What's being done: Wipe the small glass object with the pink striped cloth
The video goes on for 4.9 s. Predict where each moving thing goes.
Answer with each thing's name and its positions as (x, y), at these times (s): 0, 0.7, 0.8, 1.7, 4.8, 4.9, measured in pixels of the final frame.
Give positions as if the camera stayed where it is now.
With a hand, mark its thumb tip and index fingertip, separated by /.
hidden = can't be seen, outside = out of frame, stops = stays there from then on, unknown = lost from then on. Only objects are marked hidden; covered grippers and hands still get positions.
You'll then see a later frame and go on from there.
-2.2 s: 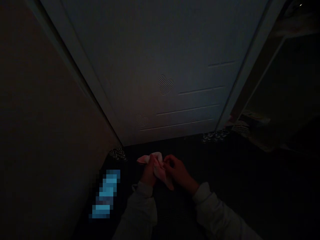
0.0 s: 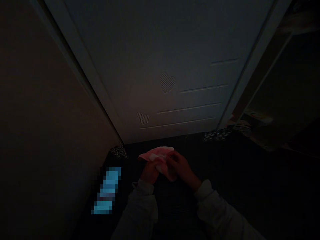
pink striped cloth: (161, 159) (159, 163) (159, 163) (166, 162) (175, 166) (176, 164)
small clear glass object: (164, 157) (164, 159) (164, 158) (183, 141) (158, 162) (159, 163)
left hand: (162, 161)/(162, 159) (164, 162)/(163, 158) (163, 162)/(162, 158) (156, 154)/(167, 155) (164, 162)/(163, 156) (165, 162)/(164, 156)
right hand: (168, 158)/(167, 157) (167, 157)/(169, 159) (167, 158)/(169, 159) (185, 147)/(184, 147) (186, 152)/(183, 154) (185, 151)/(182, 153)

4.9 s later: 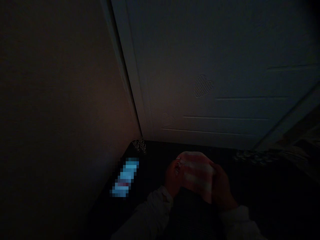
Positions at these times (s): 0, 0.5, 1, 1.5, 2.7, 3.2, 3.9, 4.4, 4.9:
small clear glass object: (178, 166) (188, 163) (185, 163) (184, 169) (189, 165) (192, 161) stops
left hand: (185, 167)/(184, 161) (194, 168)/(192, 157) (188, 165)/(188, 160) (190, 173)/(192, 167) (192, 171)/(190, 162) (188, 164)/(186, 160) (184, 160)/(184, 159) (185, 161)/(184, 158) (191, 166)/(190, 163)
right hand: (211, 162)/(205, 163) (200, 161)/(195, 164) (210, 157)/(204, 158) (194, 165)/(191, 165) (198, 163)/(197, 160) (202, 161)/(201, 159) (208, 160)/(205, 159) (205, 161)/(199, 162) (196, 164)/(197, 159)

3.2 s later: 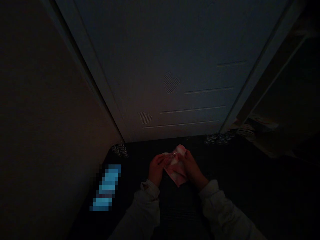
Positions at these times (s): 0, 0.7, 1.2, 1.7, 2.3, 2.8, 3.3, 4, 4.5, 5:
left hand: (168, 159)/(166, 155) (164, 156)/(165, 155) (165, 156)/(165, 154) (170, 160)/(170, 157) (168, 160)/(167, 155) (171, 164)/(170, 158) (169, 163)/(169, 156) (163, 157)/(163, 154) (170, 162)/(170, 157) (172, 164)/(172, 158)
right hand: (180, 153)/(179, 151) (184, 151)/(183, 151) (181, 152)/(177, 154) (175, 157)/(176, 152) (176, 157)/(174, 155) (174, 160)/(175, 157) (175, 158)/(173, 156) (180, 153)/(177, 151) (174, 158)/(174, 152) (177, 155)/(176, 157)

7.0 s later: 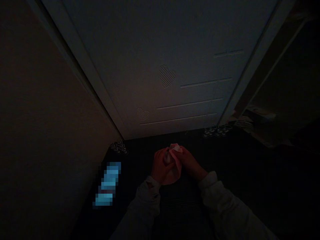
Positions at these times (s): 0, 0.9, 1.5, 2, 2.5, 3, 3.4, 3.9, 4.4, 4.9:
pink striped cloth: (173, 164) (172, 162) (172, 159) (171, 162) (171, 164) (170, 163) (170, 163) (169, 159) stops
small clear glass object: (168, 157) (170, 159) (171, 153) (168, 153) (166, 154) (162, 152) (163, 151) (163, 145) (164, 144) (166, 145)
left hand: (173, 163)/(169, 148) (177, 164)/(174, 153) (173, 162)/(171, 150) (167, 157)/(164, 148) (161, 152)/(160, 148) (162, 152)/(159, 153) (167, 154)/(169, 155) (167, 155)/(168, 152) (167, 154)/(167, 149) (167, 155)/(168, 149)
right hand: (174, 151)/(173, 148) (174, 150)/(175, 148) (181, 145)/(177, 144) unknown

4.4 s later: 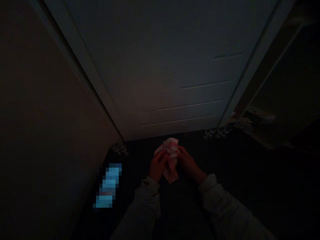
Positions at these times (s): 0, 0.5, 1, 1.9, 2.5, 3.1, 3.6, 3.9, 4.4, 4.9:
small clear glass object: (165, 146) (167, 147) (170, 149) (171, 152) (170, 151) stops
right hand: (176, 153)/(173, 149) (177, 152)/(174, 153) (174, 155)/(171, 148) (176, 151)/(173, 149) (176, 152)/(175, 146) (178, 148)/(173, 148) (176, 150)/(173, 151) (177, 149)/(174, 152) (174, 151)/(172, 152) (176, 153)/(172, 155)

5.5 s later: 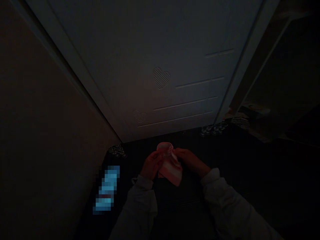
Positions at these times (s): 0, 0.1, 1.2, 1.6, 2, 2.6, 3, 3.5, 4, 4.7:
right hand: (174, 152)/(172, 156) (173, 153)/(172, 157) (175, 148)/(171, 153) (176, 148)/(173, 147) (178, 147)/(176, 147) (175, 150)/(173, 148) (174, 150)/(171, 147) (172, 151)/(170, 153) stops

